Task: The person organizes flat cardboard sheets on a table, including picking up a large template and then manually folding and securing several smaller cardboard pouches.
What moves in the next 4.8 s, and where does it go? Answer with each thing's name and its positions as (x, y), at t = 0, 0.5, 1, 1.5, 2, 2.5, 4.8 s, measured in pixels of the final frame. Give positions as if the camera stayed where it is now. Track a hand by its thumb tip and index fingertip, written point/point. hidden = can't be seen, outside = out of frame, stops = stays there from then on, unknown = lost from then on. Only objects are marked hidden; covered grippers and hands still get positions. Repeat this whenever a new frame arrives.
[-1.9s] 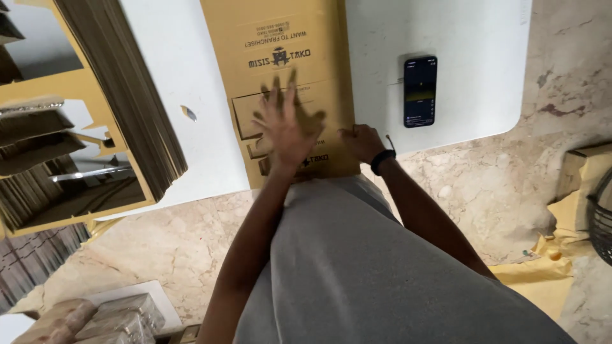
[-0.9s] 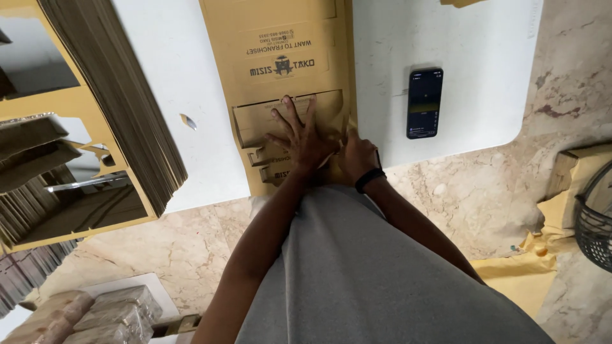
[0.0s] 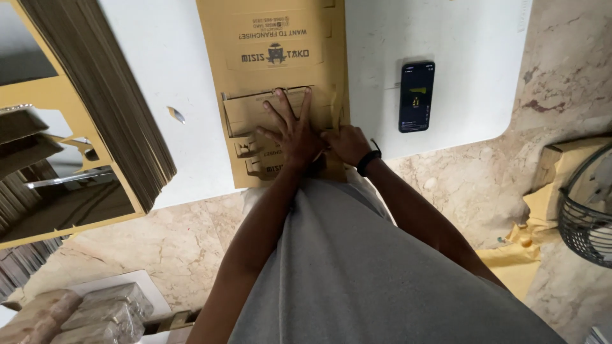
bunch of printed die-cut cardboard sheets: (278, 72) (279, 80) (277, 77) (279, 74) (281, 70) (284, 73) (291, 55)
left hand: (322, 120)/(311, 91) (322, 157)/(314, 109) (309, 129)/(318, 109) (327, 161)/(322, 113) (322, 158)/(321, 112) (308, 184)/(302, 170) (309, 166)/(312, 159)
right hand: (324, 135)/(334, 143) (333, 147)/(338, 143) (327, 144)/(330, 148) (326, 119)/(327, 127) (338, 119)/(342, 130) (346, 108)/(332, 123) unknown

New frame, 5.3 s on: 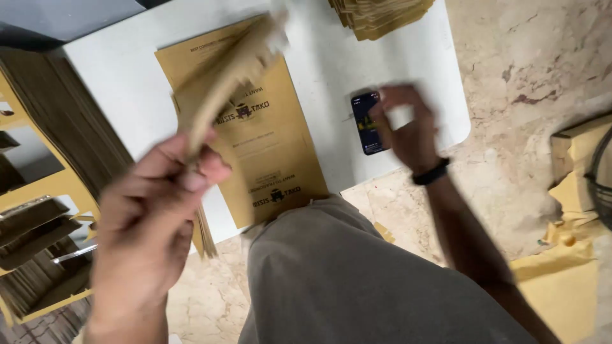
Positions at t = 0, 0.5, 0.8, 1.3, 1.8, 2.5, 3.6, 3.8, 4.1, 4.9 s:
bunch of printed die-cut cardboard sheets: (218, 110) (262, 159) (257, 183) (252, 154) (248, 133) (254, 140) (242, 136) stops
left hand: (200, 186)/(208, 133) outside/(142, 215) outside/(34, 304) (147, 131)/(171, 124) (205, 185)/(198, 181) (231, 179)/(225, 179) (222, 165)/(221, 180) (222, 162)/(219, 179) (231, 179)/(227, 176) (223, 190)/(216, 184)
right hand: (384, 104)/(383, 99) (315, 194)/(332, 163) (315, 170)/(331, 178) (308, 174)/(310, 175) (308, 171)/(311, 173) (304, 168)/(307, 163) (220, 175)/(235, 186) (222, 173)/(237, 187) (229, 178)/(242, 188) (222, 192)/(240, 202)

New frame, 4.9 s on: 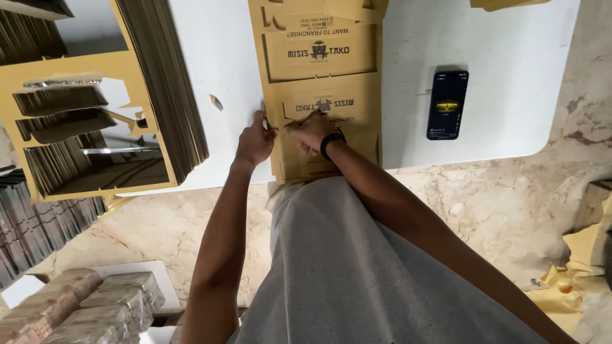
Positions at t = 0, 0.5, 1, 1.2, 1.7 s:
left hand: (276, 128)/(269, 120) (284, 133)/(280, 132) (287, 145)/(273, 138) (285, 147)/(271, 138) (291, 148)/(275, 139)
right hand: (282, 127)/(296, 145) (289, 127)/(297, 141) (286, 151)/(307, 156) (288, 152)/(306, 156) (294, 162)/(314, 158)

